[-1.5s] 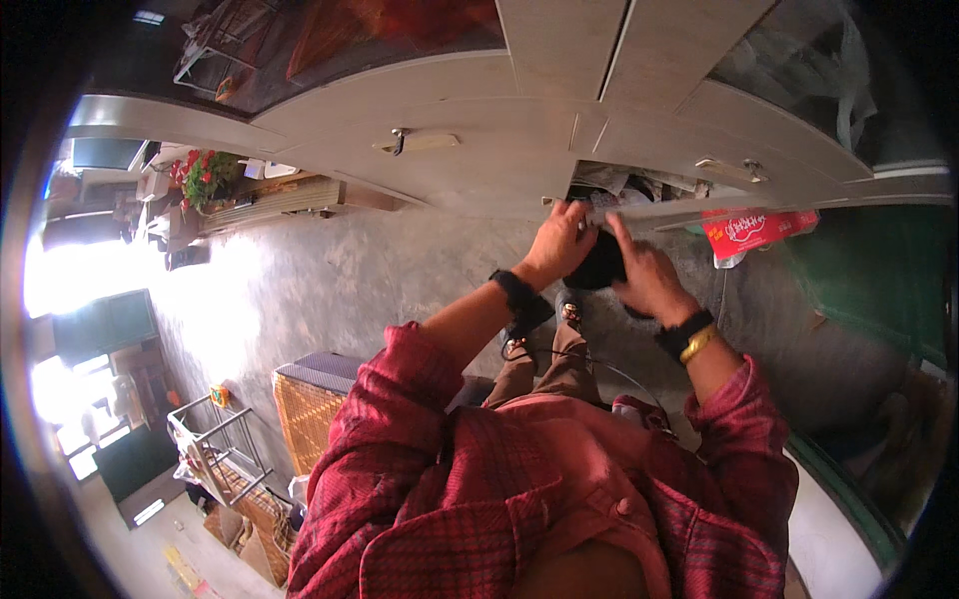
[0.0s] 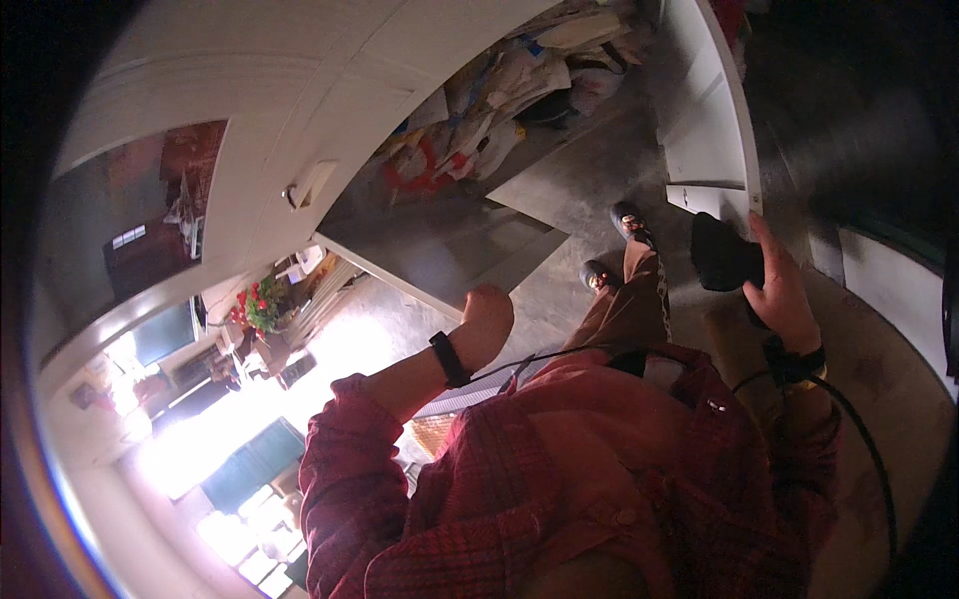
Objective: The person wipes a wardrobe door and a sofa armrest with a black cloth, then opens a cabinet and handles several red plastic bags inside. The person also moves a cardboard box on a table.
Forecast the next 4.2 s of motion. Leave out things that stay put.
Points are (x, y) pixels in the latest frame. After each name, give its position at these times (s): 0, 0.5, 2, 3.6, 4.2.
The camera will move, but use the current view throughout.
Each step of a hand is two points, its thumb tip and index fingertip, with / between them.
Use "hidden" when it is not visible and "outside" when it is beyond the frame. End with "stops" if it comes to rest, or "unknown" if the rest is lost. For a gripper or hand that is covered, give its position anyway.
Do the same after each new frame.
black cloth: (722, 255) (724, 249) (661, 257) (516, 146) (514, 132)
solid metal cabinet door, left-hinged: (442, 247) (433, 248) (440, 212) (414, 167) (413, 168)
solid metal cabinet door, right-hinged: (707, 112) (697, 110) (679, 91) (541, 45) (550, 49)
left hand: (493, 317)/(494, 309) (491, 319)/(493, 308) (484, 221)/(476, 199) (476, 133)/(461, 125) (468, 106)/(470, 115)
right hand: (755, 279)/(754, 216) (756, 275)/(757, 212) (696, 277)/(685, 216) (556, 150)/(505, 106) (548, 128)/(503, 93)

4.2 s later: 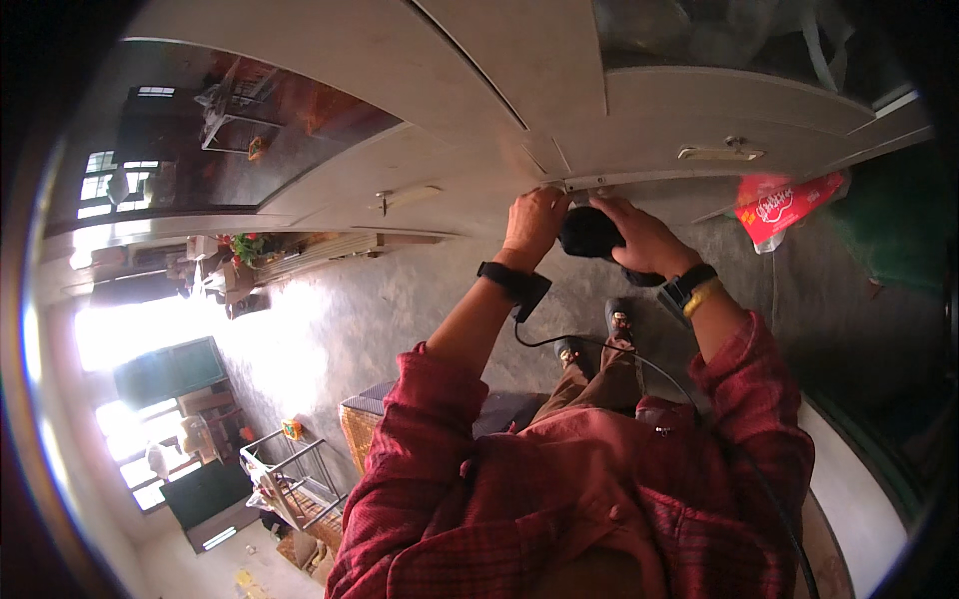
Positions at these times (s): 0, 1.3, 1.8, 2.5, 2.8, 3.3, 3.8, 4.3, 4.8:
black cloth: (589, 234) (790, 228) (266, 52) (709, 425) (775, 418) (753, 363) (742, 403) (774, 355) (650, 372)
solid metal cabinet door, right-hinged: (659, 192) (637, 212) stops
glass cabinet door, left-hinged: (217, 127) (217, 127) (217, 127) (217, 127) (217, 127) hidden hidden (119, 206) (166, 380)
left hand: (566, 193)/(560, 197) (534, 241)/(542, 233) (424, 253)/(433, 239) (472, 161)/(499, 139) unknown
right hand: (616, 244)/(599, 197) (777, 266)/(807, 201) (622, 64)/outside (798, 279)/(828, 191) (793, 307)/(826, 237) (746, 282)/(774, 216) (742, 314)/(774, 256) (763, 292)/(793, 230) (699, 288)/(715, 216)

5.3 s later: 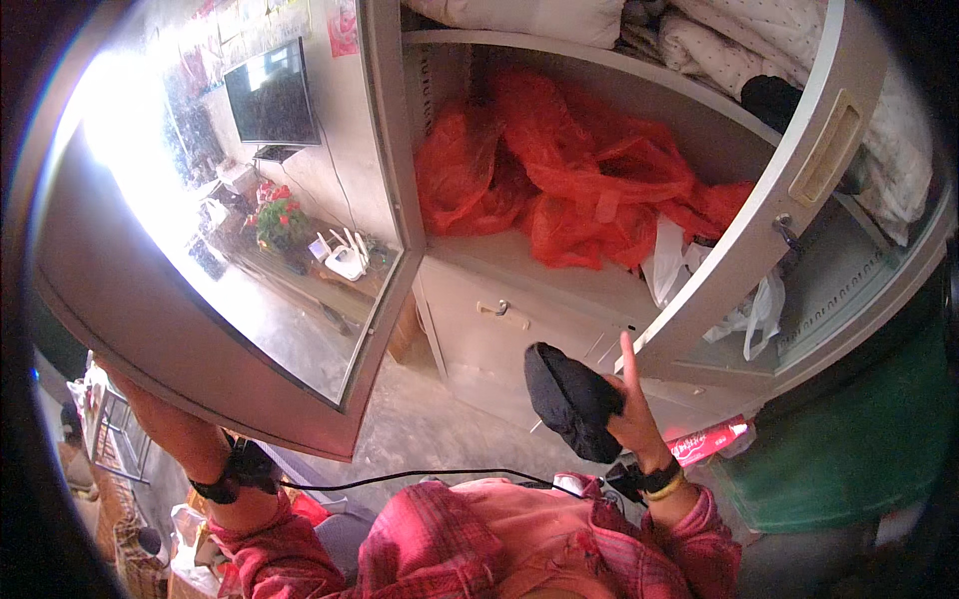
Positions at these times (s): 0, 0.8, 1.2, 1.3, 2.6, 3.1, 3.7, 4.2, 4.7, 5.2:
black cloth: (571, 400) (594, 427) (642, 424) (629, 374) (608, 228) stops
glass cabinet door, left-hinged: (240, 225) (272, 143) stops
glass cabinet door with lock, right-hinged: (817, 232) (824, 396) (840, 417) stops
red plastic bag with white print: (592, 172) (592, 172) (592, 172) (592, 180) (537, 264) (539, 283) (565, 315) (531, 362) (529, 334) (443, 353)
left hand: (146, 351)/(101, 339) (460, 284)/(448, 239) (571, 209)/(575, 157) (568, 198)/(579, 158) (494, 358)/(518, 344) (463, 300)/(501, 271) (486, 323)/(497, 282) (549, 346)/(558, 326) (442, 346)/(440, 322) (395, 328)/(380, 298)
right hand: (585, 413)/(630, 337) (607, 460)/(680, 417) (639, 466)/(670, 432) (640, 430)/(660, 386) (640, 313)/(647, 270) (655, 360)/(641, 323) (685, 343)/(692, 314) (570, 374)/(580, 313) (663, 269)/(653, 246) (402, 234)/(406, 225)

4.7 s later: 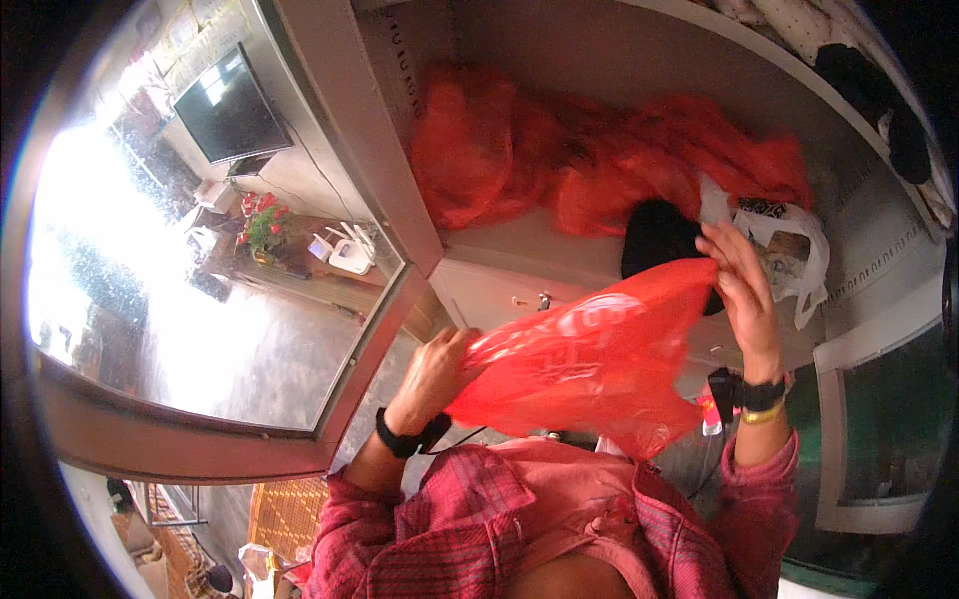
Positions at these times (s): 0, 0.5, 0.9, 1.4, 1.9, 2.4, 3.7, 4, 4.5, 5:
red plastic bag with white print: (592, 359) (496, 387) (536, 377) (519, 383) (508, 409) (528, 384) (540, 375) (541, 378) (534, 387) (538, 387)
red plastic bag with black characters: (477, 147) (464, 161) (486, 187) (424, 259) (404, 297) (416, 287) (449, 275) (450, 276) (441, 290) (431, 288)
left hand: (486, 367)/(478, 339) (432, 365)/(405, 328) (425, 277)/(430, 259) (320, 341)/(323, 315) (269, 450)/(276, 394) (274, 392)/(291, 367) (313, 372)/(329, 343) (329, 397)/(339, 360) (337, 412)/(342, 379) (339, 409)/(331, 385)
right hand: (731, 265)/(715, 233) (415, 253)/(417, 239) (483, 339)/(469, 316) (487, 248)/(480, 235) (484, 212)/(465, 197) (557, 170)/(538, 151) (562, 122)/(562, 93) (495, 155)/(488, 150) (501, 194)/(484, 176) (516, 193)/(499, 169)

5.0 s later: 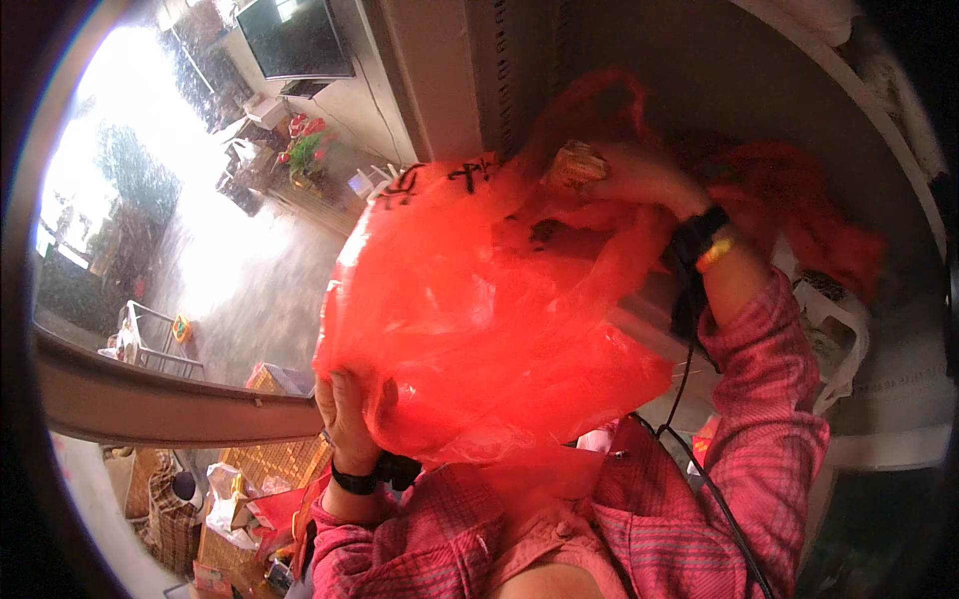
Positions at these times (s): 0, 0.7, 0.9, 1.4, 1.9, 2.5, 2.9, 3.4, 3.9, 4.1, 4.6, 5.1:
red plastic bag with white print: (554, 404) (494, 404) (494, 405) (474, 415) (475, 416) (445, 411) (450, 409) (550, 436) (534, 476) (535, 530) (519, 529) (511, 479)
red plastic bag with black characters: (472, 277) (565, 233) (582, 232) (536, 251) (548, 258) (659, 281) (685, 420) (665, 518) (645, 445) (653, 493) (653, 515) (666, 514)
clear packet with yellow contents: (577, 165) (735, 249) (770, 283) (801, 300) (788, 258) (769, 215) (757, 190) (757, 190) (757, 190) (757, 190) hidden hidden
left hand: (341, 377)/(338, 347) (346, 310)/(342, 284) (348, 320)/(342, 295) (342, 363)/(320, 339) (328, 359)/(330, 341) (430, 364)/(435, 356) (524, 332)/(557, 336) (622, 483)/(649, 464) (571, 339)/(593, 330) (620, 415)/(644, 408) (615, 418)/(630, 404) (558, 449)/(554, 419)
right hand: (586, 190)/(573, 158) (761, 217)/(727, 202) (800, 250)/(761, 220) (840, 285)/(798, 261) (753, 207)/(756, 170) (848, 305)/(847, 275) (821, 471)/(827, 440) (762, 535)/(772, 513) (677, 568)/(713, 539) (650, 555)/(727, 519) (718, 530)/(740, 510) (726, 529)/(731, 518)

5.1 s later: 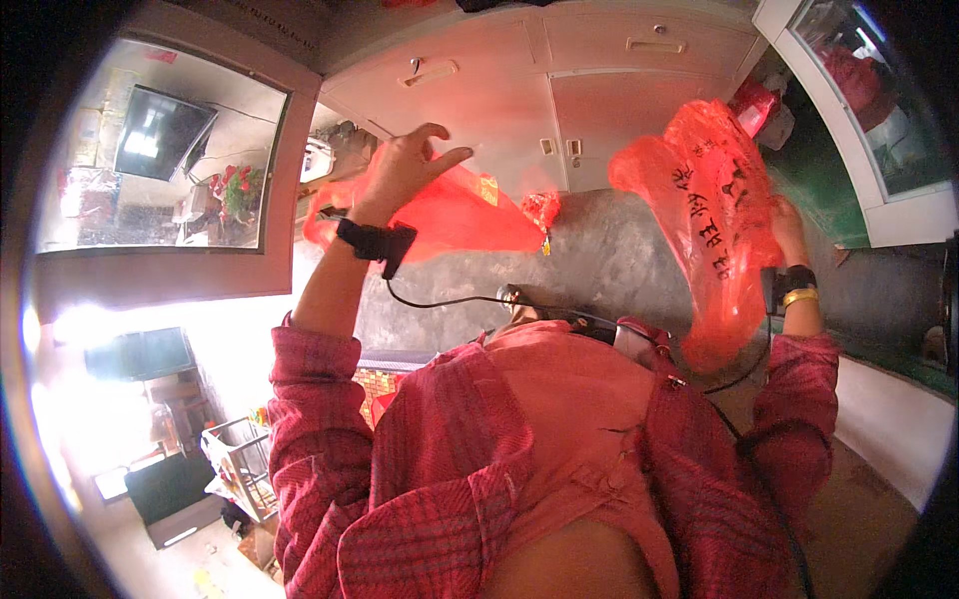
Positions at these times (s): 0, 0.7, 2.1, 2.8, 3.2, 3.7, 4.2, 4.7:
red plastic bag with white print: (457, 217) (479, 239) (531, 314) (461, 286) (491, 308) (488, 310) (491, 308) (478, 245)
red plastic bag with black characters: (704, 217) (592, 154) (586, 320) hidden hidden hidden hidden hidden
small crumpled red plastic bag: (541, 210) (541, 210) (541, 210) (541, 210) (541, 210) (551, 217) (530, 214) (523, 179)
left hand: (465, 154)/(447, 137) (401, 108)/(427, 114) (514, 260)/(518, 251) (475, 291)/(470, 297) (516, 333)/(512, 330) (506, 344)/(503, 338) (511, 337)/(509, 335) (482, 226)/(497, 233)
right hand: (776, 196)/(774, 186) (583, 272)/(572, 234) (608, 294)/(603, 295) (544, 226)/(544, 219) (556, 235)/(554, 221) (549, 243)/(555, 229) (539, 225)/(549, 226) (560, 190)/(551, 187)

